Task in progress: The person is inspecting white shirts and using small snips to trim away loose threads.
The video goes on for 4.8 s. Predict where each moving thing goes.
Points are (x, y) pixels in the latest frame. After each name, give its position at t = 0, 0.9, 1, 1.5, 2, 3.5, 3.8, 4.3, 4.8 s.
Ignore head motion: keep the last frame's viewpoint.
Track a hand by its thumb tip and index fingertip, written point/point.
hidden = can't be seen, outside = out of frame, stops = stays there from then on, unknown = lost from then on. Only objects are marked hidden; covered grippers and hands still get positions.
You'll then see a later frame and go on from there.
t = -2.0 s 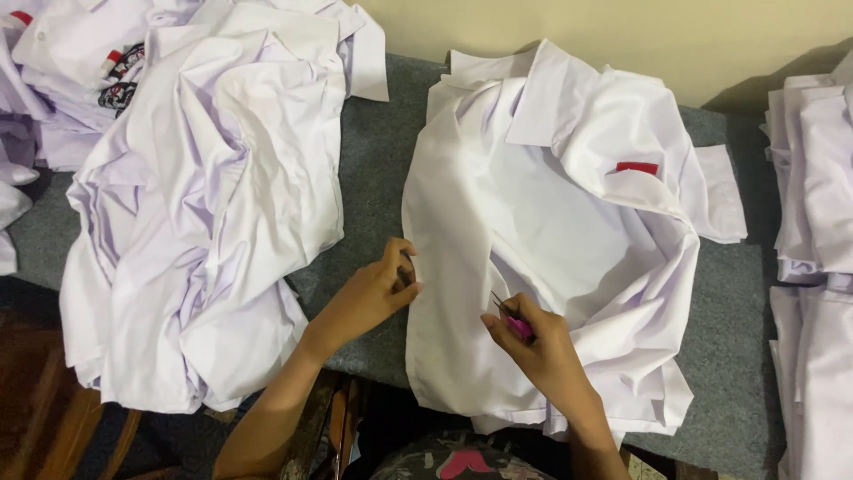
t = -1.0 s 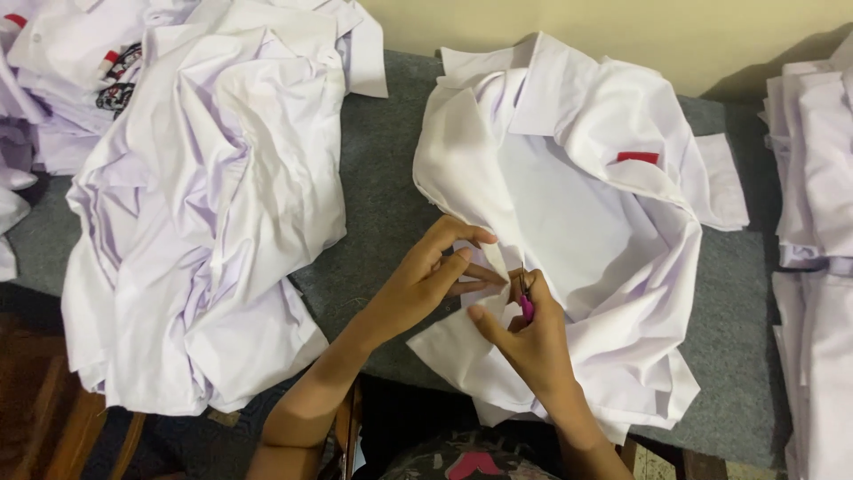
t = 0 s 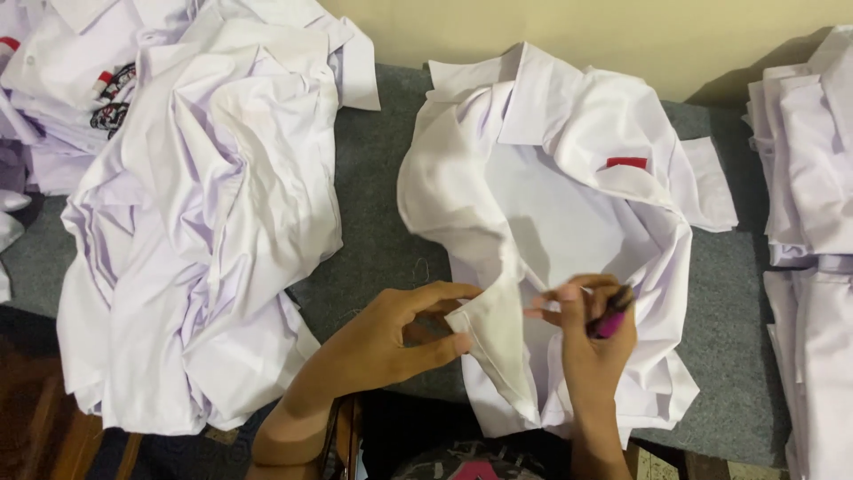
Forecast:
white shirt with red flag patch: (549, 247) (553, 244) (551, 245) (527, 262) (500, 277) (467, 284) (468, 282) (466, 301) (463, 287)
pink and black thread snips: (612, 315) (617, 351) (648, 336) (676, 333) (846, 388) (802, 369) (702, 327) (429, 239) (557, 177)
left hand: (467, 342)/(483, 295) (440, 308)/(446, 269) (416, 293)/(416, 256) (292, 253)/(270, 217) (127, 330)/(141, 354) (51, 404)/(65, 411) (38, 395)/(56, 402) outside/(28, 447) (46, 273)/(5, 277)
right hand: (563, 290)/(586, 313) (554, 328)/(586, 337) (590, 315)/(601, 307) (635, 327)/(670, 338) (796, 360)/(822, 378) (763, 328)/(778, 346) (663, 303)/(676, 302) (432, 249)/(404, 232) (518, 183)/(509, 176)

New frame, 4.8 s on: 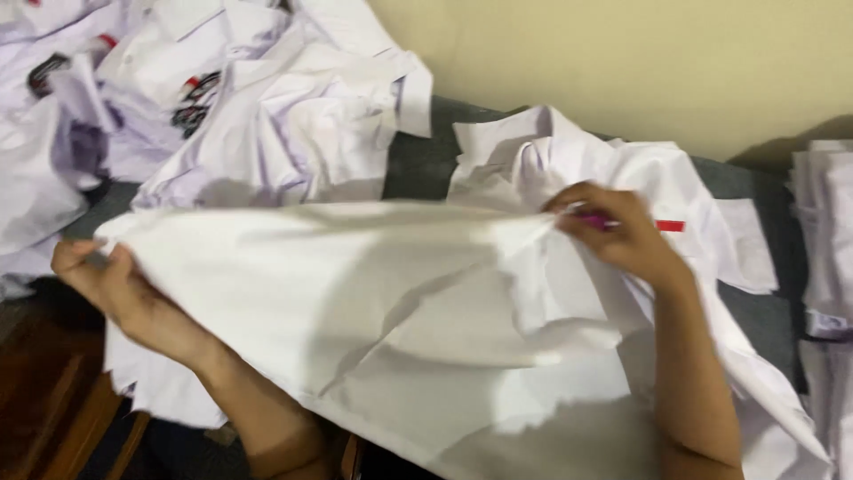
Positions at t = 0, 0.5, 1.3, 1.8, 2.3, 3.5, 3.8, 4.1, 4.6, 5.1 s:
white shirt with red flag patch: (500, 313) (608, 288) (712, 303) (710, 302) (720, 288) (702, 294) (701, 295) (702, 296) (705, 295) (711, 294)
pink and black thread snips: (596, 219) outside outside outside (823, 244) (770, 271) (770, 271) (774, 269) (768, 276) (761, 279)
left hand: (127, 253)/(93, 253) (401, 17)/outside (753, 227)/(745, 228) (745, 262)/(738, 235) (743, 265)/(743, 248) (742, 296)/(694, 231) (740, 296)/(701, 233) (738, 296)/(702, 231) (744, 295)/(700, 235) (749, 293)/(704, 239)
right hand: (557, 220)/(549, 213) (831, 238)/(828, 223) (781, 233)/(787, 231) (791, 239)/(792, 233) (822, 251)/(796, 223) (751, 291)/(736, 261) (744, 287)/(744, 266) (748, 283)/(751, 266) (753, 294)/(739, 265) (744, 295)/(739, 268)

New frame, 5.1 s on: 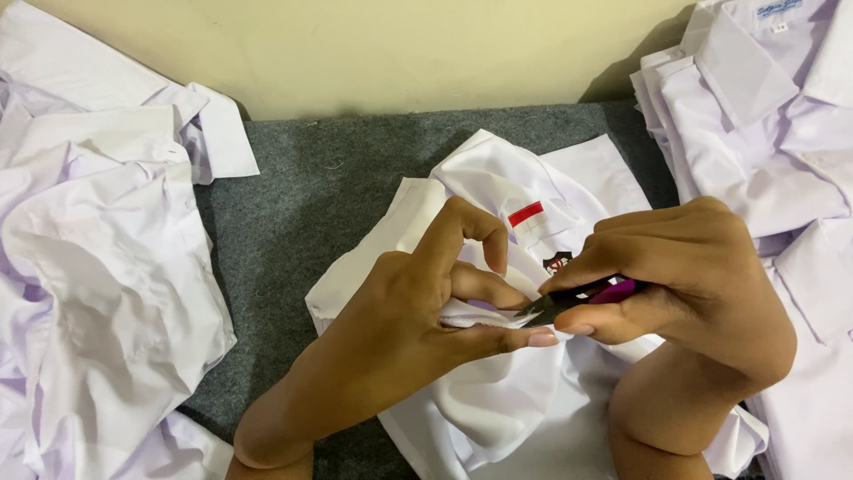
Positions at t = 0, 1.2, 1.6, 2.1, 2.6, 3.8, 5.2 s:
pink and black thread snips: (580, 296) (582, 290) (582, 285) (596, 286) (597, 281) (589, 289) (663, 240)
left hand: (547, 348)/(494, 274) (549, 345)/(489, 274) (546, 345)/(486, 273) (545, 348)/(487, 273) (543, 348)/(482, 274) (547, 344)/(493, 275) (509, 320)/(467, 270)
right hand: (562, 327)/(558, 283) (565, 323)/(564, 276) (570, 314)/(560, 268) (575, 319)/(613, 238) (584, 316)/(622, 230) (569, 318)/(603, 257) (688, 288)/(648, 197)

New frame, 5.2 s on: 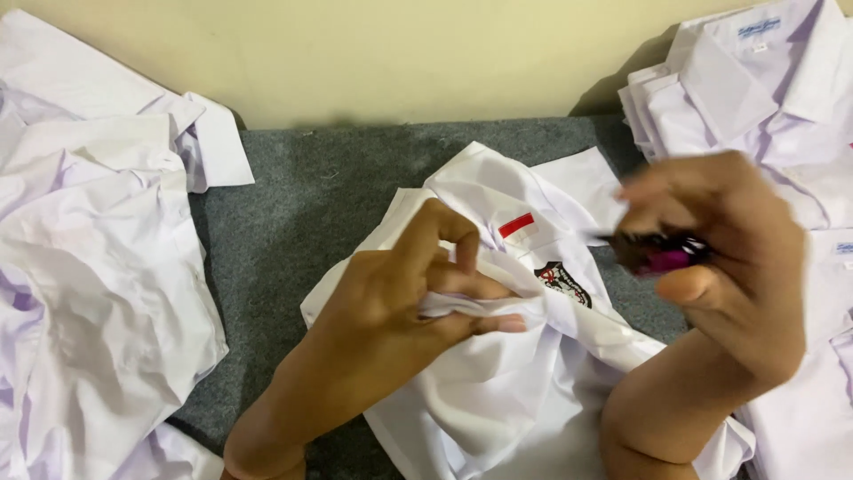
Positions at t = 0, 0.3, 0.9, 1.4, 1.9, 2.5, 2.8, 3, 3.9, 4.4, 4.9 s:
white shirt with red flag patch: (504, 349) (510, 340) (509, 353) (494, 349) (516, 334) (494, 306) (476, 303) (490, 302) (574, 279) (569, 303) (553, 325)
pink and black thread snips: (650, 251) (608, 274) (572, 296) (595, 243) (590, 261) (724, 112) (562, 150) (523, 150) (825, 66) (821, 111) (756, 136)
left hand: (504, 328)/(463, 279) (502, 310)/(460, 260) (347, 179)/(344, 132) (433, 235)/(418, 176) (379, 205)/(384, 150) (267, 183)/(203, 100) (427, 192)/(426, 162) (464, 225)/(464, 220) (536, 232)/(535, 228) (556, 395)/(543, 342) (566, 290)/(554, 280)
right hand: (674, 297)/(636, 209) (523, 301)/(541, 268) (535, 324)/(509, 311) (525, 235)/(571, 250) (568, 273)/(579, 247) (702, 132)/(710, 125) (543, 193)/(558, 144) (518, 187)/(532, 159) (749, 103)/(762, 102) (746, 180)/(781, 137) (684, 196)/(723, 164)

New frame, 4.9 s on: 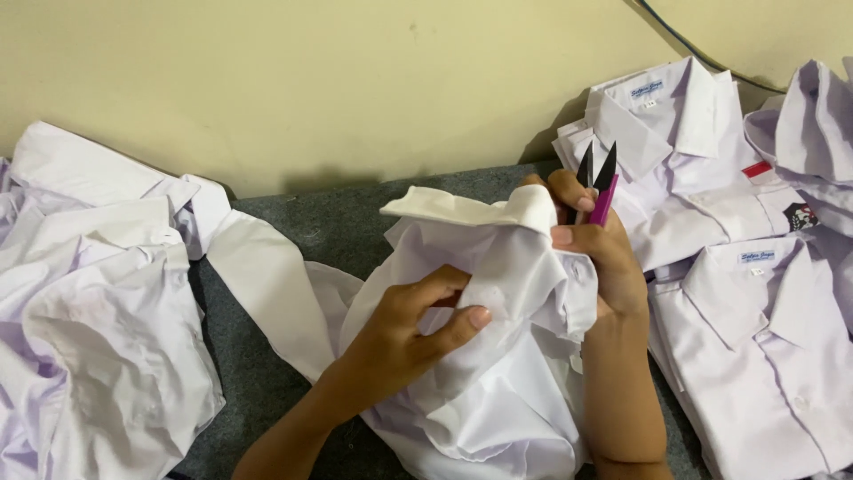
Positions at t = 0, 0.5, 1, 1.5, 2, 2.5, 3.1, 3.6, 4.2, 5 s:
pink and black thread snips: (597, 191) (648, 204) (771, 277) (564, 265) (552, 249) (550, 245) (552, 241) (550, 244) (557, 248) (550, 252)
left hand: (484, 313)/(482, 306) (450, 265)/(440, 274) (479, 265)/(465, 260) (497, 264)/(487, 264) (491, 243)/(497, 251) (487, 237)/(494, 251) (493, 242)/(498, 255) (497, 248)/(500, 258) (501, 253)/(503, 261) (504, 260)/(502, 259)
right hand: (557, 236)/(585, 210) (599, 215)/(614, 218) (751, 308)/(767, 263) (538, 282)/(556, 230) (536, 262)/(545, 223) (539, 258)/(542, 228) (540, 258)/(544, 220) (542, 260)/(543, 227) (553, 256)/(549, 245) (547, 264)/(543, 246)

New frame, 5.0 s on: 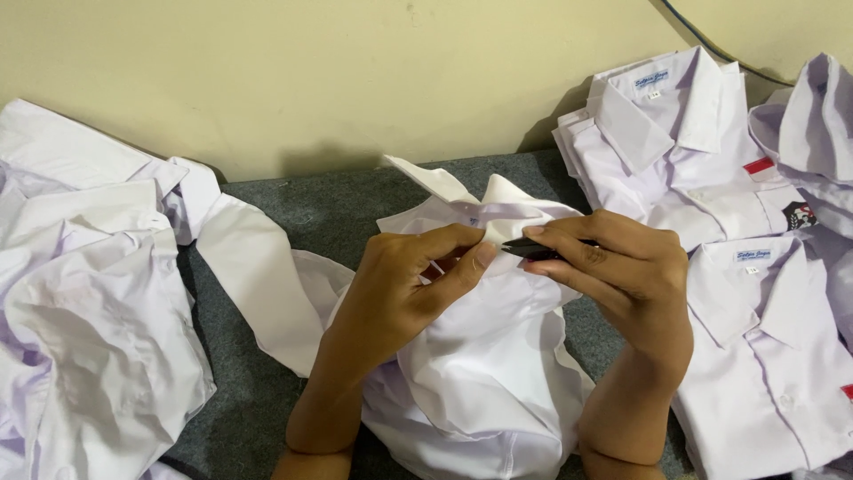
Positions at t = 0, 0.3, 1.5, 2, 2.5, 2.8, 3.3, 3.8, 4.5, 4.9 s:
white shirt with red flag patch: (469, 336) (467, 337) (474, 319) (474, 316) (485, 315) (498, 321) (498, 320) (509, 308) (492, 312) (498, 323)
pink and black thread snips: (538, 249) (536, 249) (602, 183) (635, 172) (707, 163) (704, 143) (709, 148) (756, 149) (714, 163) (769, 161)
left hand: (491, 257)/(490, 254) (491, 258)/(489, 256) (432, 186)/(448, 204) (386, 175)/(415, 184) (447, 237)/(446, 196) (482, 276)/(508, 210) (508, 270)/(512, 253) (493, 280)/(465, 267) (453, 203)/(447, 216) (452, 210)/(461, 219)
right hand: (535, 262)/(532, 242) (532, 257)/(530, 240) (562, 171)/(579, 181) (569, 176)/(617, 181) (644, 214)/(684, 199) (675, 200)/(689, 180) (676, 184)/(685, 174) (693, 184)/(721, 181) (646, 171)/(694, 166) (670, 154)/(740, 167)

